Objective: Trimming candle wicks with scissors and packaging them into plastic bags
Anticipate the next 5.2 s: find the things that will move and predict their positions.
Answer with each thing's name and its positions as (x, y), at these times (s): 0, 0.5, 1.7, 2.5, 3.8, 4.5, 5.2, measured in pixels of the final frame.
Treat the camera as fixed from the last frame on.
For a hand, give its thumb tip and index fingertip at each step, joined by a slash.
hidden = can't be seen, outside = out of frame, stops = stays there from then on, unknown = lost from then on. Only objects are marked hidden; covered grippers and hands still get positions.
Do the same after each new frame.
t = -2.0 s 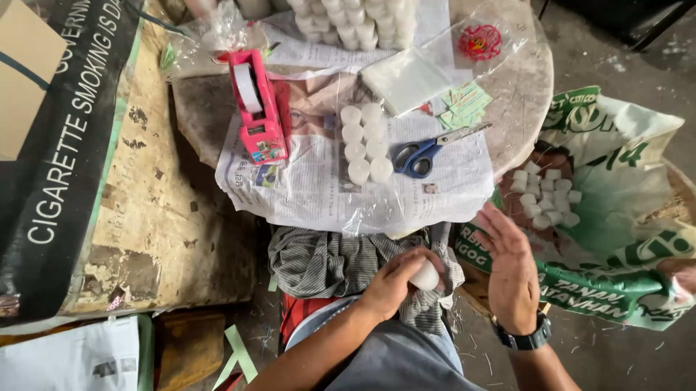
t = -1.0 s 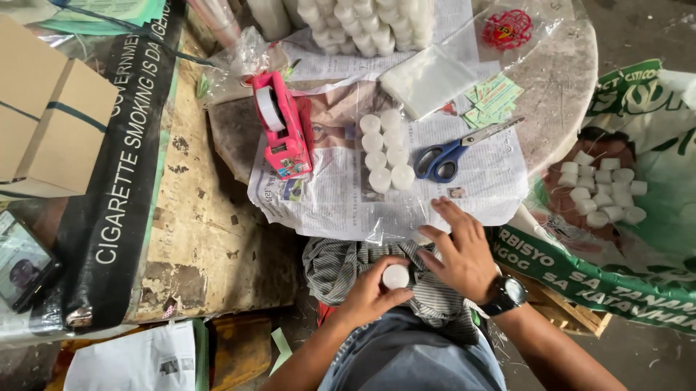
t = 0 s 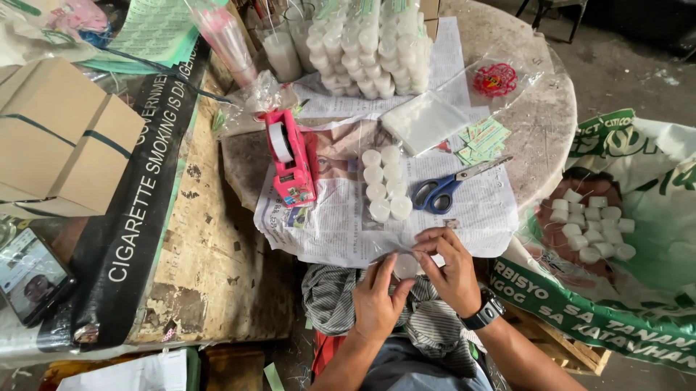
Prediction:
small white candle: (405, 266) (403, 240) (392, 220) stops
small white candle: (624, 251) (624, 251) (624, 251) (624, 251) (695, 237) (692, 338) (640, 311)
blue-handled scissors: (451, 182) (451, 182) (451, 182) (451, 182) (427, 201) (441, 306) (489, 372)
left hand: (413, 282)/(395, 254) (400, 250)/(391, 238) (404, 269)/(399, 258) (555, 230)/(562, 207) (468, 206)/(468, 188) (526, 330)/(525, 299) outside/(529, 377)
right hand: (417, 252)/(416, 252) (409, 262)/(406, 258) (492, 254)/(485, 228) (603, 282)/(579, 254) (672, 254)/outside (643, 346)/(658, 323) (596, 319)/(636, 305)

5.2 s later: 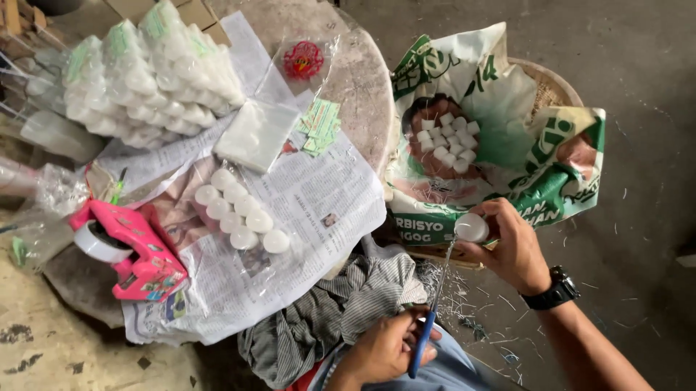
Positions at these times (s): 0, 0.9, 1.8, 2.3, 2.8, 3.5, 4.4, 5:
small white candle: (471, 228) (439, 249) (429, 257) (434, 252) (436, 247) (435, 242) stops
blue-handled scissors: (431, 315) (427, 291) (426, 287) (416, 284) (418, 286) (399, 283) (409, 285) (409, 288)
left hand: (436, 354)/(435, 326) (422, 335)/(409, 318) (426, 332)/(416, 303) (403, 322)/(396, 303) (405, 316)/(401, 299) (408, 322)/(375, 284) (407, 318)/(391, 295) (409, 322)/(393, 304)
right hand: (457, 244)/(477, 215) (435, 268)/(446, 231) (430, 277)/(431, 236) (434, 268)/(438, 238) (433, 263)/(448, 232) (458, 242)/(441, 226) (446, 253)/(444, 237) (444, 257)/(450, 232)

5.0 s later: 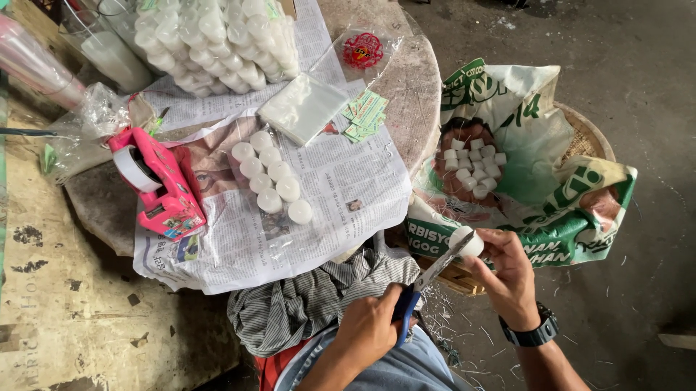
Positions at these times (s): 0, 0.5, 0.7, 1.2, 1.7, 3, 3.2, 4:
small white candle: (467, 242) (471, 243) (468, 250) (462, 252) (465, 245) (433, 252) (417, 264) (436, 252)
blue-handled scissors: (416, 288) (414, 285) (418, 286) (417, 288) (408, 279) (353, 160) stops
gray striped cloth: (315, 301) (315, 301) (315, 301) (315, 301) (315, 301) (342, 296) (310, 299) (300, 294)
left hand: (416, 317)/(403, 296) (418, 318)/(401, 284) (417, 316)/(404, 287) (411, 312)/(404, 291) (416, 305)/(402, 280) (363, 302)/(351, 297) (418, 286)/(401, 276) (401, 266)/(391, 262)
right hand: (468, 262)/(479, 240) (484, 251)/(477, 241) (478, 258)/(472, 247) (476, 250)/(462, 253) (481, 246)/(468, 244) (438, 266)/(444, 241) (420, 277)/(424, 256) (444, 266)/(446, 243)

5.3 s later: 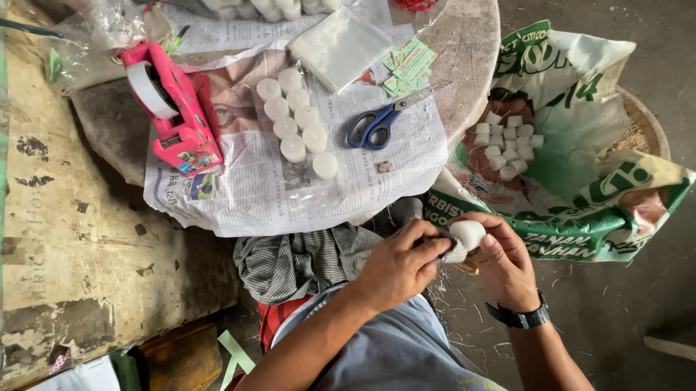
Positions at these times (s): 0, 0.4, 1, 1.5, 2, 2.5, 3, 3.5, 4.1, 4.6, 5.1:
small white candle: (467, 235) (463, 241) (455, 241) (468, 238) (441, 252) (436, 258) (379, 251) (281, 231) (333, 227) (289, 201) (272, 208)
gray striped cloth: (324, 261) (318, 267) (322, 271) (319, 270) (316, 271) (311, 269) (328, 267) stops
clear plastic bag of candles: (295, 131) (295, 131) (295, 131) (295, 131) (295, 131) (295, 131) (295, 131) (295, 131) (295, 131) (291, 132) (280, 138)
left hand: (433, 256)/(448, 247) (431, 251)/(443, 238) (412, 245)/(429, 231) (398, 241)/(409, 229) (404, 226)/(409, 217) (430, 256)/(425, 242) (359, 264)/(350, 267) (297, 235)/(304, 215) (348, 235)/(330, 211) (306, 204)/(295, 205) (294, 214)/(272, 215)
right hand: (485, 240)/(470, 220) (489, 232)/(461, 223) (471, 245)/(463, 225) (493, 235)/(467, 222) (466, 241)/(436, 230) (447, 253)/(445, 255) (391, 257)/(396, 225) (380, 200)/(370, 197) (343, 201)/(336, 186) (315, 198)/(316, 195) (365, 212)/(363, 190)

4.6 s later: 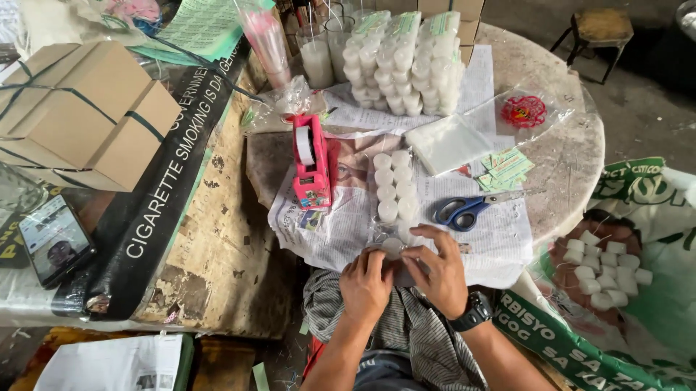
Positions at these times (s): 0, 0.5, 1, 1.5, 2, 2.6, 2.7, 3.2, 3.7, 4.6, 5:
left hand: (393, 259)/(385, 257) (383, 263)/(366, 258) (377, 255)/(375, 255) (386, 259)/(381, 260) (382, 254)/(378, 252) (389, 244)/(383, 249) (388, 245)/(383, 248) (393, 252)/(384, 251) (389, 255)/(383, 257) (395, 282)/(405, 258) (398, 278)/(404, 255)
right hand: (404, 256)/(405, 253) (443, 281)/(446, 262) (445, 365)/(439, 355) (417, 289)/(434, 270) (410, 258)/(415, 252) (418, 266)/(419, 260) (419, 264)/(424, 258) (427, 266)/(428, 246) (417, 261)/(429, 234) (409, 304)/(405, 270) (406, 304)/(404, 276)

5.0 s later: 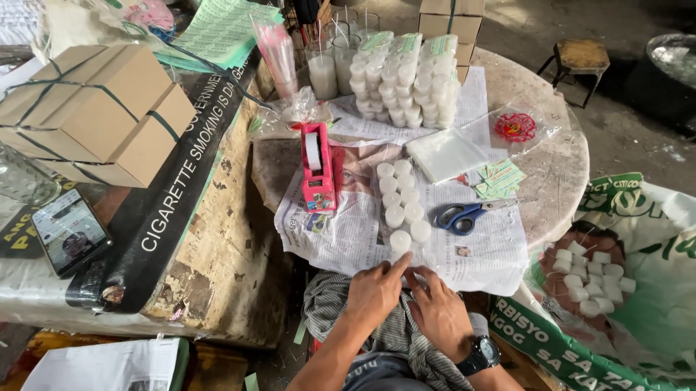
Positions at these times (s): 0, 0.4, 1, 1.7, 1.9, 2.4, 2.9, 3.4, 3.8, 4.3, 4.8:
green paper label: hidden hidden hidden hidden hidden hidden (520, 169) (541, 157) (449, 299) (430, 284) (402, 302)
left hand: (402, 275)/(409, 252) (402, 272)/(409, 253) (406, 286)/(405, 277) (389, 270)/(387, 263) (387, 270)/(382, 260) (364, 257)/(365, 260) (357, 254)/(360, 259) (363, 262)/(367, 264) (437, 300)/(427, 296) (410, 287)/(405, 289) (387, 311)/(385, 312)
right hand: (410, 300)/(408, 272) (410, 301)/(409, 276) (412, 298)/(411, 286) (395, 288)/(400, 243) (423, 267)/(437, 236) (514, 168)/(534, 171) (513, 167)/(531, 162) (557, 150)/(561, 145) (452, 286)/(448, 281) (470, 282)/(471, 266) (414, 270)/(418, 259)

